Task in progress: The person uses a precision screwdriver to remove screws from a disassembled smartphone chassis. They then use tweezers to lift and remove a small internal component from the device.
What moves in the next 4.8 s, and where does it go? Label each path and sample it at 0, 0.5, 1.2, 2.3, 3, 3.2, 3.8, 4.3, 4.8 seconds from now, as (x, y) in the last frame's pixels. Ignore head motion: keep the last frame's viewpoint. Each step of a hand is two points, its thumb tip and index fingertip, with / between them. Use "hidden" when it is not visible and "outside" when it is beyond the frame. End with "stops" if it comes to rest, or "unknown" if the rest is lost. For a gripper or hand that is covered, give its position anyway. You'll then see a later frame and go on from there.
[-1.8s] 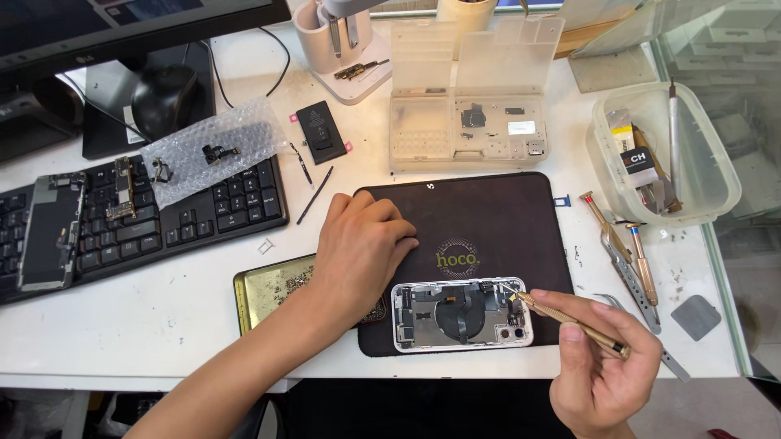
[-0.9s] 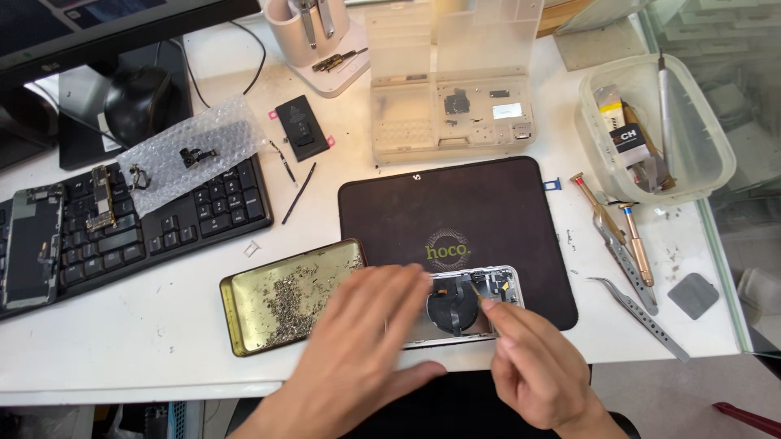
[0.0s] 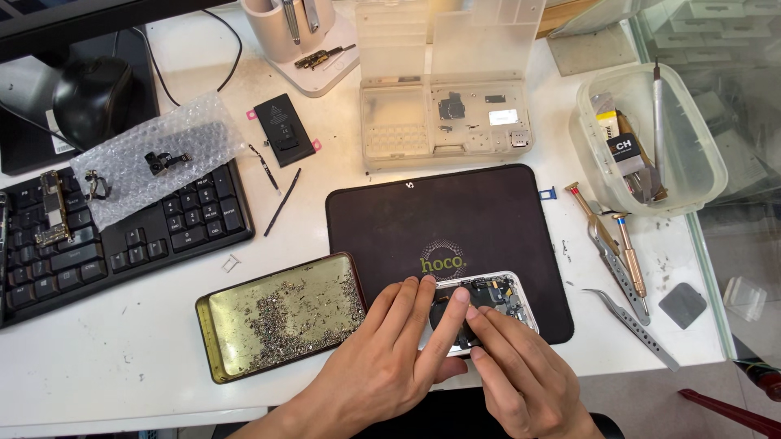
gold precision screwdriver: (473, 327) (474, 326) (482, 339) (483, 345) (485, 342) (484, 346) (486, 345) (484, 345) (506, 265)
left hand: (462, 367)/(457, 287) (462, 366)/(459, 289) (456, 354)/(461, 284) (450, 355)/(455, 282) (454, 359)/(451, 282) (454, 357)/(450, 284) (455, 359)/(450, 285) (455, 363)/(447, 284) (455, 368)/(441, 294)
right hand: (482, 347)/(485, 343) (481, 350)/(482, 342) (473, 362)/(472, 333) (471, 379)/(458, 340) (477, 373)/(463, 330) (475, 378)/(458, 338) (479, 376)/(461, 338) (492, 377)/(474, 344) (501, 272)/(496, 258)

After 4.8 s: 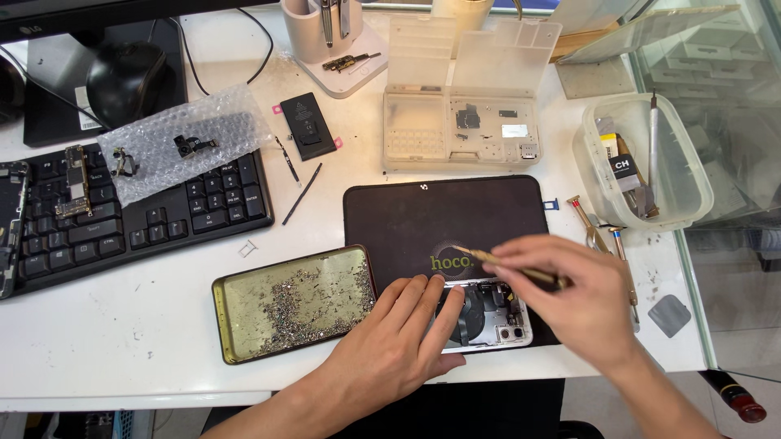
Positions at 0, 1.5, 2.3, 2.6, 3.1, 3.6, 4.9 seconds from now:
gold precision screwdriver: (512, 266) (541, 317) (509, 319) (505, 321) (497, 323) (498, 330) (503, 332)
right hand: (507, 273)/(504, 259) (540, 332)/(561, 326) (514, 337)/(517, 324) (505, 339)/(500, 325) (481, 351)/(475, 331) (483, 343)/(477, 321) (497, 352)/(487, 316)

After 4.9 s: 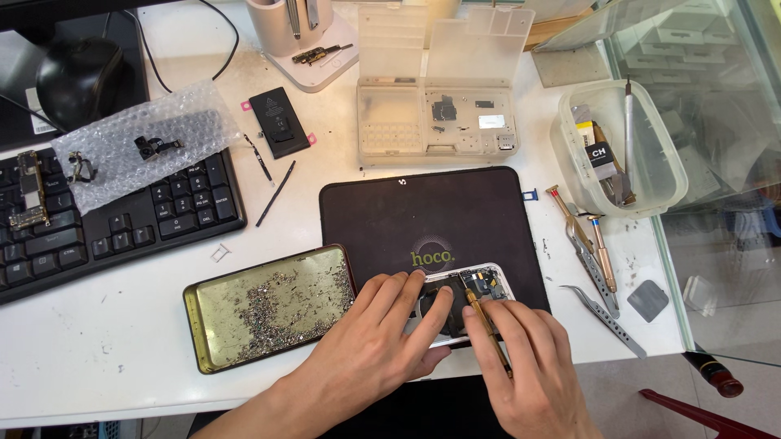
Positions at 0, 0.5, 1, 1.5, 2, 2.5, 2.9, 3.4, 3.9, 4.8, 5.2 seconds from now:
gold precision screwdriver: (486, 326) (486, 331) (487, 328) (486, 329) (516, 265) (477, 226) (514, 263) (566, 314) (496, 321) (492, 319) (485, 320)
right hand: (481, 345)/(469, 310) (480, 351)/(467, 315) (481, 349)/(470, 312) (489, 360)/(474, 323) (509, 268)/(508, 249) (483, 251)/(429, 210) (487, 255)/(433, 217) (557, 313)/(585, 288) (500, 330)/(503, 318) (495, 333)/(488, 319) (470, 346)/(461, 328)

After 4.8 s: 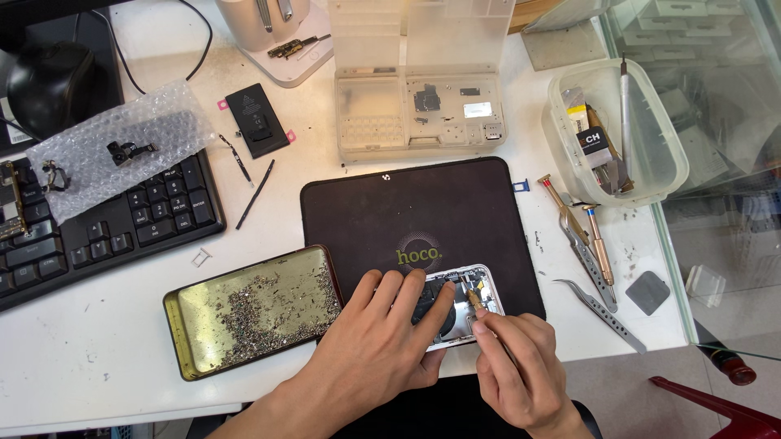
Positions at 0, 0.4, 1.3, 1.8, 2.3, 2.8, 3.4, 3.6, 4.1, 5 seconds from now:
gold precision screwdriver: (486, 321) (478, 322) (477, 325) (477, 327) (474, 331) (480, 329) (515, 339) (511, 274) (519, 289) (534, 318)
right hand: (489, 335)/(480, 321) (464, 348)/(453, 331) (473, 333)/(465, 315) (466, 333)/(460, 314) (469, 343)/(455, 319) (473, 335)/(464, 314) (522, 343)/(519, 319) (509, 281)/(508, 266) (472, 249)/(436, 210) (523, 316)/(534, 302)

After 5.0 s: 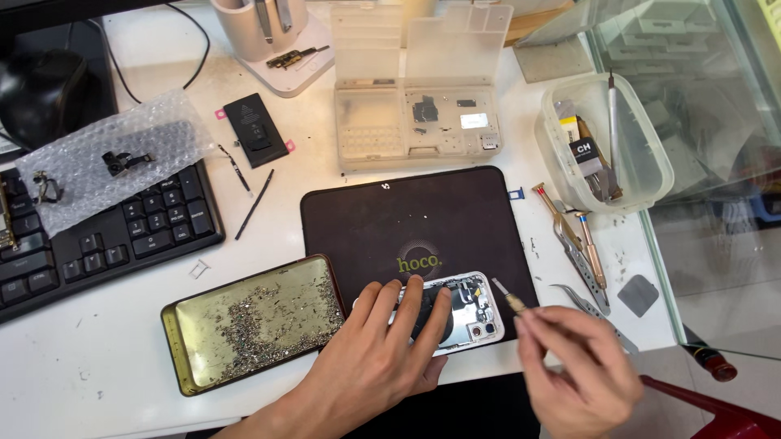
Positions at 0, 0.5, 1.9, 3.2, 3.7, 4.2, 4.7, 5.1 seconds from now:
gold precision screwdriver: (532, 321) (504, 322) (489, 321) (491, 326) (495, 328) stops
right hand: (521, 320)/(532, 305) (504, 324)/(504, 307) (481, 336)/(491, 303) (487, 331)/(504, 298) (498, 333)/(542, 296) (502, 330)/(516, 308) (502, 337)/(529, 309) (499, 335)/(528, 313)

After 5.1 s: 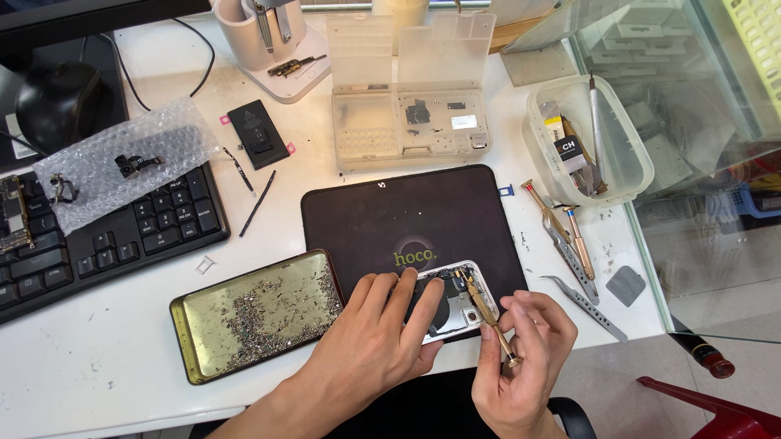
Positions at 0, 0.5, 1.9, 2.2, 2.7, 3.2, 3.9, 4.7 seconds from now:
right hand: (492, 325)/(519, 301) (486, 326)/(523, 291) (508, 322)/(521, 300) (492, 323)/(502, 303) (488, 324)/(500, 305) (482, 330)/(481, 310) (479, 329)/(478, 306) (507, 340)/(506, 320)

